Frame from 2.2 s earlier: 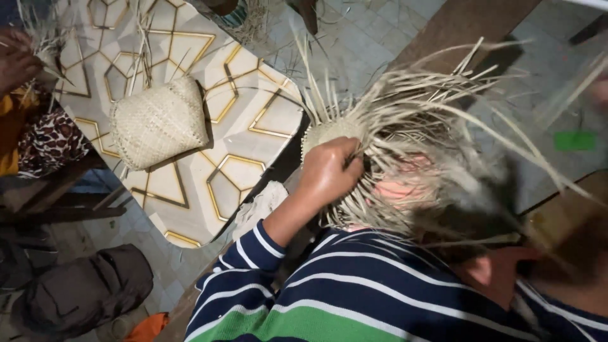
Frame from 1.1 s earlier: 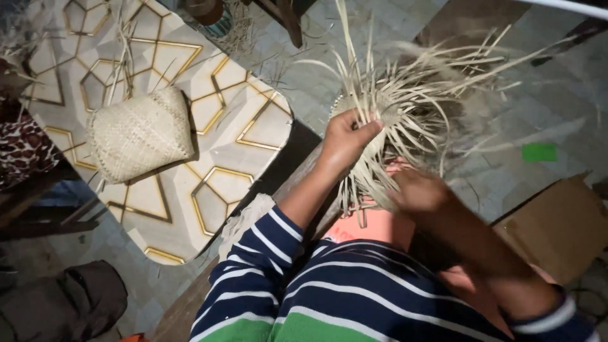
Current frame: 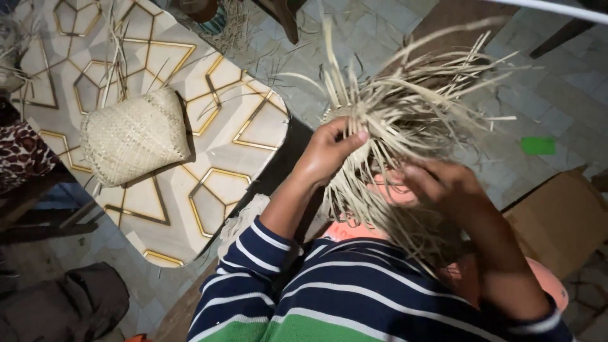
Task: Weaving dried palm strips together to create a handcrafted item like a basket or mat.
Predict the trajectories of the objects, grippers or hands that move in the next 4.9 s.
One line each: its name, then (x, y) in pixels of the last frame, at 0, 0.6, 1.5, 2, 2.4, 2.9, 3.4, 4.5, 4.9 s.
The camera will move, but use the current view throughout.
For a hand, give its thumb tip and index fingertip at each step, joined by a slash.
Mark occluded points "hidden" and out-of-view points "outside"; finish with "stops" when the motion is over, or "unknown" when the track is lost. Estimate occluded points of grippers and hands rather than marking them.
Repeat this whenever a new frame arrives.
partly woven palm basket with loose strips: (375, 143) (402, 157) (424, 178) (432, 184) (432, 195) (433, 202) (436, 200) (426, 184) (423, 184)
left hand: (369, 134)/(368, 127) (400, 140)/(403, 136) (409, 159)/(416, 152) (416, 171)/(423, 160) (418, 177)/(425, 171) (417, 180)/(421, 175) (415, 181)/(419, 179) (416, 161)/(416, 159) (410, 179)/(402, 159)
right hand: (411, 167)/(411, 173) (385, 111)/(402, 114) (445, 188)/(429, 167) (463, 229)/(466, 230) (455, 165)/(450, 163) (462, 231)/(455, 226) (501, 157)/(484, 160) (437, 187)/(444, 172) (438, 186)/(435, 173)

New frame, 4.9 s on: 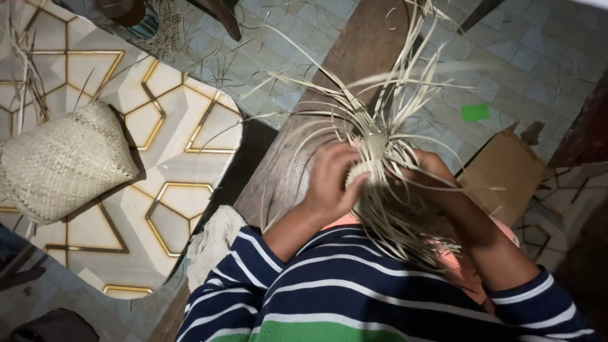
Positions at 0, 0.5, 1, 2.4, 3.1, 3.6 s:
partly woven palm basket with loose strips: (382, 173) (381, 173) (375, 174) (380, 192) (395, 189) (385, 174)
left hand: (369, 171)/(359, 152) (377, 148)/(372, 144) (249, 75)/(236, 102) (371, 156)/(373, 144) (342, 185)/(365, 132) (297, 149)/(313, 127)
right hand: (397, 172)/(392, 160) (392, 167)/(387, 167) (383, 177)/(386, 182) (394, 232)/(396, 223) (420, 180)/(413, 182) (402, 166)/(388, 149)

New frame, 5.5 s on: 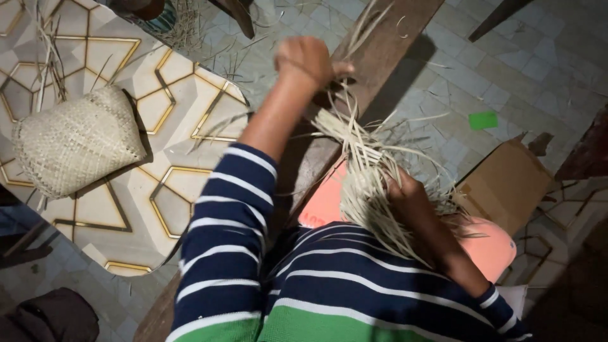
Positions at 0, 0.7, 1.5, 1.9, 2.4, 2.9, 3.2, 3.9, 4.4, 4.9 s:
left hand: (355, 70)/(307, 72) (370, 155)/(366, 152) (368, 162)/(365, 157) (362, 163)/(362, 154) (354, 163)/(357, 146) (363, 159)/(349, 130) (363, 159)/(351, 132) (363, 159)/(352, 138) (352, 157)/(340, 145) (358, 166)/(338, 141)
right hand: (390, 183)/(385, 174) (381, 167)/(385, 151) (390, 170)/(390, 154) (375, 112)/(361, 107) outside (373, 171)/(367, 163) (375, 170)/(370, 156) (361, 162)/(362, 155) (359, 164)/(359, 159) (363, 161)/(366, 158)

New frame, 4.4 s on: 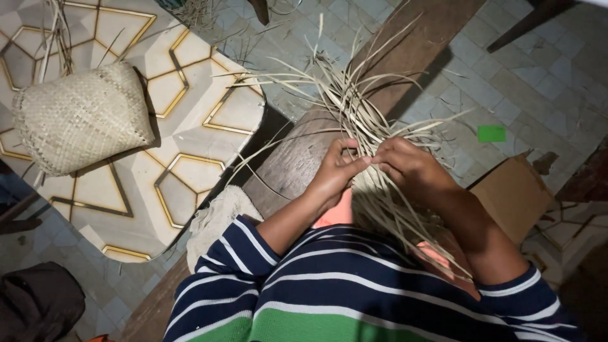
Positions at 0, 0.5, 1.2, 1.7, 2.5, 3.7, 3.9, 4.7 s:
partly woven palm basket with loose strips: (380, 181) (381, 185) (372, 174) (364, 181) (372, 173) (351, 183) (363, 181) (388, 179)
left hand: (368, 159)/(354, 146) (373, 169)/(354, 141) (300, 104)/(279, 80) (369, 150)/(363, 146) (325, 79)/(320, 63) (176, 90)/(176, 92) (262, 115)/(265, 98) (363, 169)/(363, 163)
right hand: (375, 167)/(376, 162) (380, 164)/(383, 162) (375, 154)/(374, 150) (369, 153)/(372, 148) (379, 150)/(381, 150) (367, 169)/(365, 168) (373, 166)/(371, 161) (416, 159)/(414, 151)

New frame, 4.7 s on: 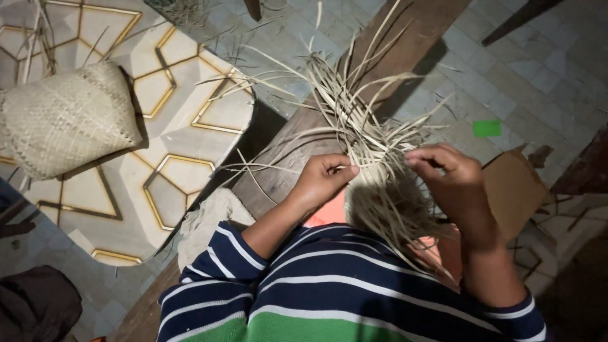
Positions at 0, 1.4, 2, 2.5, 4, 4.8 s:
left hand: (355, 171)/(356, 166) (380, 162)/(379, 154) (378, 169)/(380, 161) (371, 167)/(372, 159) (374, 177)/(377, 172) (371, 176)/(376, 168)
right hand: (408, 162)/(406, 154) (398, 173)/(396, 181) (395, 180)/(400, 190) (402, 171)/(403, 144) (377, 162)/(381, 162) (387, 194)/(379, 179)

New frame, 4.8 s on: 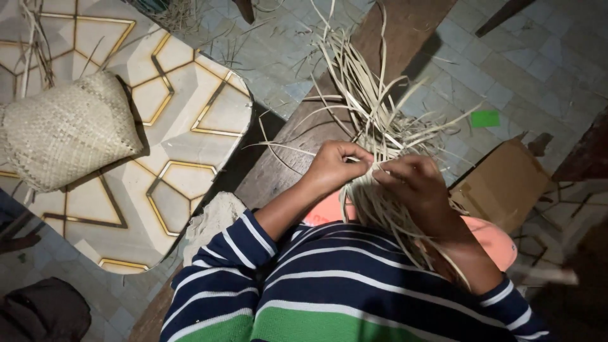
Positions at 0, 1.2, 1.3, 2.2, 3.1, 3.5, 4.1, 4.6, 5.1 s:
left hand: (368, 168)/(373, 160) (369, 163)/(370, 157) (371, 164)/(372, 157) (373, 171)/(376, 166) (377, 166)/(374, 164) (375, 164)/(376, 162) (381, 167)/(378, 161) (379, 169)/(377, 164) (380, 162)/(372, 155)
right hand: (385, 184)/(376, 170) (385, 166)/(388, 156) (383, 168)/(389, 157) (378, 163)/(379, 160) (395, 172)/(382, 168) (390, 171)/(387, 156) (386, 158)/(384, 153) (386, 155)/(387, 150) (380, 187)/(382, 167)

